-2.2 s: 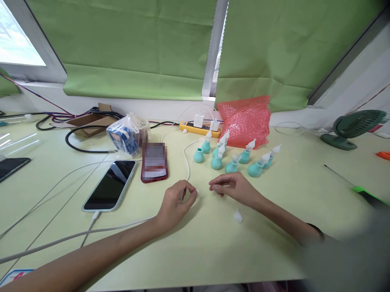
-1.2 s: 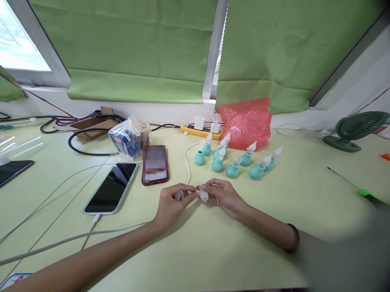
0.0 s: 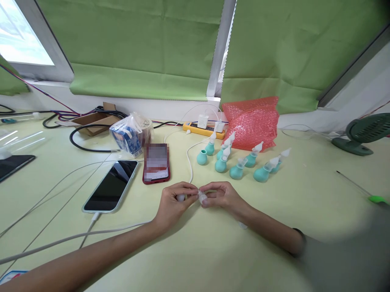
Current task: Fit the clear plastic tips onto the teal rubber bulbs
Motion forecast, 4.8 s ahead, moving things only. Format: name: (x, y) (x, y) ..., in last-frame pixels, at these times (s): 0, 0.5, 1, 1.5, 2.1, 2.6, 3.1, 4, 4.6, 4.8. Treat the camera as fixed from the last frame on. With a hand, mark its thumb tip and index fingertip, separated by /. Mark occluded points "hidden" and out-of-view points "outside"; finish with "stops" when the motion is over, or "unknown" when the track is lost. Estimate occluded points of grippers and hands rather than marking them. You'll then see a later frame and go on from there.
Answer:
clear plastic connector tube: (202, 197) (202, 198) (202, 197) (203, 197) (200, 203) (200, 205) (201, 203) (200, 197) (207, 200) (212, 154)
translucent pointed tip: (181, 197) (181, 197) (182, 197) (184, 198) (187, 200) (188, 202) (188, 200) (186, 208) hidden hidden
left hand: (199, 196)/(202, 195) (200, 195)/(201, 193) (200, 194)/(202, 193) (201, 194)/(196, 193) (206, 209)/(203, 206) (206, 210)/(207, 207) (206, 203)/(211, 206) (203, 196)/(207, 199) (209, 211)/(209, 194) (200, 205)/(205, 196)
right hand: (204, 203)/(199, 192) (205, 208)/(202, 189) (204, 207)/(199, 189) (205, 209)/(200, 189) (204, 212)/(199, 196) (204, 212)/(199, 198) (204, 214)/(199, 195) (208, 205)/(207, 173) (210, 198)/(209, 193) (216, 157)/(213, 152)

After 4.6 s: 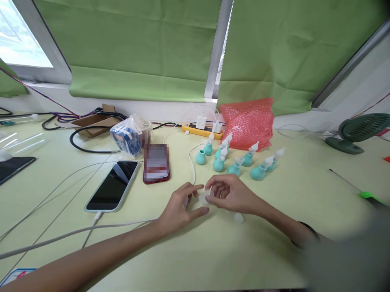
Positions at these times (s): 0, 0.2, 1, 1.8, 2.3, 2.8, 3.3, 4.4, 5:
teal rubber bulb: (201, 158) (201, 158) (201, 158) (201, 158) (201, 158) (200, 159) (208, 200) (218, 200) (224, 199)
clear plastic connector tube: (205, 197) (209, 153) (203, 147) (203, 148) (203, 149) (202, 147) (212, 184) (206, 196) (210, 196)
translucent pointed tip: hidden hidden hidden hidden hidden hidden (191, 189) (197, 193) (200, 193)
left hand: (207, 207)/(207, 192) (199, 203)/(204, 194) (195, 204)/(203, 198) (195, 203)/(202, 198) (194, 203)/(202, 198) (191, 205)/(202, 198) (193, 192)/(196, 184) (197, 193)/(201, 189) (201, 194)/(202, 190)
right hand: (208, 195)/(207, 191) (214, 156)/(211, 152) (205, 146)/(203, 147) (206, 149)/(200, 147) (205, 150)/(202, 149) (204, 151)/(199, 149) (210, 187)/(212, 186) (210, 202)/(204, 196) (214, 202)/(209, 197)

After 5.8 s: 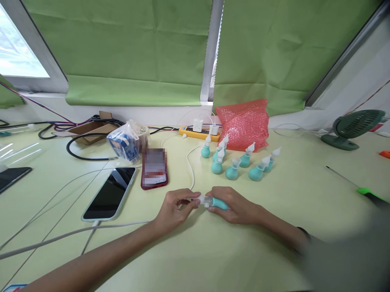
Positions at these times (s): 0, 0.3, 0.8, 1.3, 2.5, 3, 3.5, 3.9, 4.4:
teal rubber bulb: (220, 204) (215, 185) (200, 161) stops
clear plastic connector tube: (208, 202) (205, 179) (203, 152) stops
translucent pointed tip: (200, 199) (200, 174) (205, 147) stops
translucent pointed tip: (238, 219) (238, 219) (238, 219) (238, 219) (242, 158) (240, 155) (240, 157) (215, 204) (215, 196)
teal rubber bulb: (232, 173) (232, 173) (232, 173) (232, 173) (232, 173) (232, 173) (231, 172) (208, 225) (190, 213)
left hand: (200, 201)/(203, 198) (190, 196)/(189, 173) (191, 201)/(200, 194) (193, 204)/(202, 196) (193, 205)/(204, 197) (194, 205)/(204, 197) (195, 206)/(205, 199) (212, 231)/(210, 211) (205, 213)/(203, 213)
right hand: (211, 209)/(206, 204) (205, 186)/(205, 186) (201, 155)/(198, 139) (203, 153)/(200, 142) (239, 160)/(243, 156) (239, 156)/(244, 156) (238, 158)/(240, 158) (219, 203)/(217, 203) (218, 194)/(207, 195)

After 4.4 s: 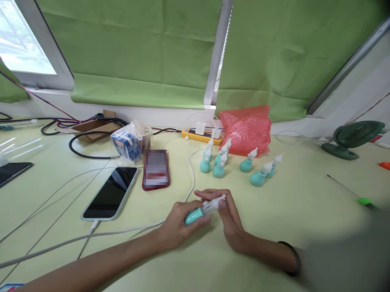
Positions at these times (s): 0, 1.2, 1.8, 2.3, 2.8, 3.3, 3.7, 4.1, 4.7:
translucent pointed tip: (219, 200) (216, 197) (209, 192) (207, 190) (207, 191) (202, 189) (201, 194) (204, 191) (246, 153)
teal rubber bulb: (194, 216) (193, 221) (191, 220) (188, 216) (190, 219) (183, 201) (184, 205) (190, 206) (240, 165)
left hand: (207, 217)/(205, 217) (207, 210)/(204, 222) (201, 197)/(206, 211) (199, 194)/(206, 206) (203, 197)/(204, 212) (198, 199)/(198, 193) (198, 200)/(200, 204) (202, 204)/(202, 198) (194, 201)/(200, 199)
right hand: (221, 198)/(210, 198) (220, 197)/(213, 196) (213, 188)/(199, 192) (213, 184)/(198, 186) (211, 185)/(196, 185) (205, 189)/(202, 191) (204, 191)/(206, 199) (205, 187)/(211, 193) (249, 149)/(252, 156)

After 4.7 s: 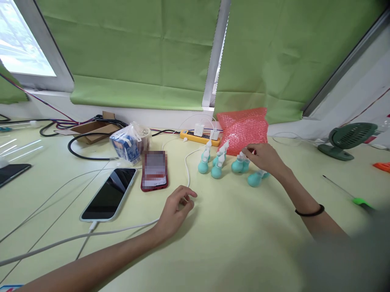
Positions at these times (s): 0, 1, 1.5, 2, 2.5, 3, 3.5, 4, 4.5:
teal rubber bulb: (246, 166) (246, 166) (234, 179) (212, 202) (200, 203) (193, 197) (197, 204) (196, 203) (196, 206)
teal rubber bulb: (254, 179) (254, 179) (253, 225) (210, 217) (196, 218) (192, 212) (194, 219) (192, 216) (190, 218)
translucent pointed tip: hidden (253, 154) (261, 179) (225, 189) (217, 194) stops
translucent pointed tip: hidden hidden hidden (226, 211) (216, 211) (208, 199) (218, 211) (231, 189) (224, 190)
left hand: (192, 201)/(197, 200) (191, 205)/(199, 205) (217, 242)/(207, 188) (211, 222)/(211, 200) (199, 223)/(204, 198) (197, 212)/(198, 187) (200, 220)/(203, 196) (206, 222)/(205, 199) (203, 211)/(203, 199)
right hand: (246, 150)/(249, 157) (247, 156)/(254, 159) (246, 178)/(253, 179) (219, 185)/(222, 192) (216, 182)/(222, 200) (215, 188)/(226, 194) (215, 210)/(221, 218) (229, 183)/(237, 198) (224, 194)/(231, 198)

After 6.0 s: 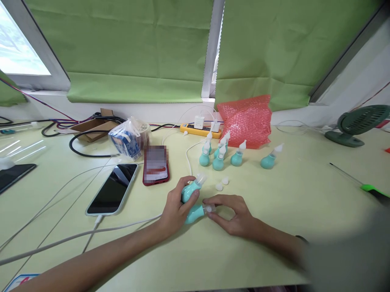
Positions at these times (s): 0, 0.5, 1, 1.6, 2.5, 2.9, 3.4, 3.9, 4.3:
teal rubber bulb: (190, 191) (190, 191) (190, 192) (193, 193) (191, 193) (192, 200) (191, 202) (193, 204) (194, 206)
left hand: (197, 190)/(196, 182) (197, 190)/(196, 183) (198, 191)/(197, 183) (201, 195)/(200, 186) (199, 194)/(197, 185) (198, 201)/(203, 193) (197, 200)/(203, 195) (195, 206)/(205, 199) (196, 209)/(207, 202)
right hand: (211, 215)/(206, 208) (211, 213)/(208, 217) (215, 216)/(207, 216) (215, 204)/(216, 213) (214, 183)/(214, 187) (212, 182)/(207, 183) (209, 194)/(208, 195) (214, 193)/(212, 196) (213, 199)/(209, 197)

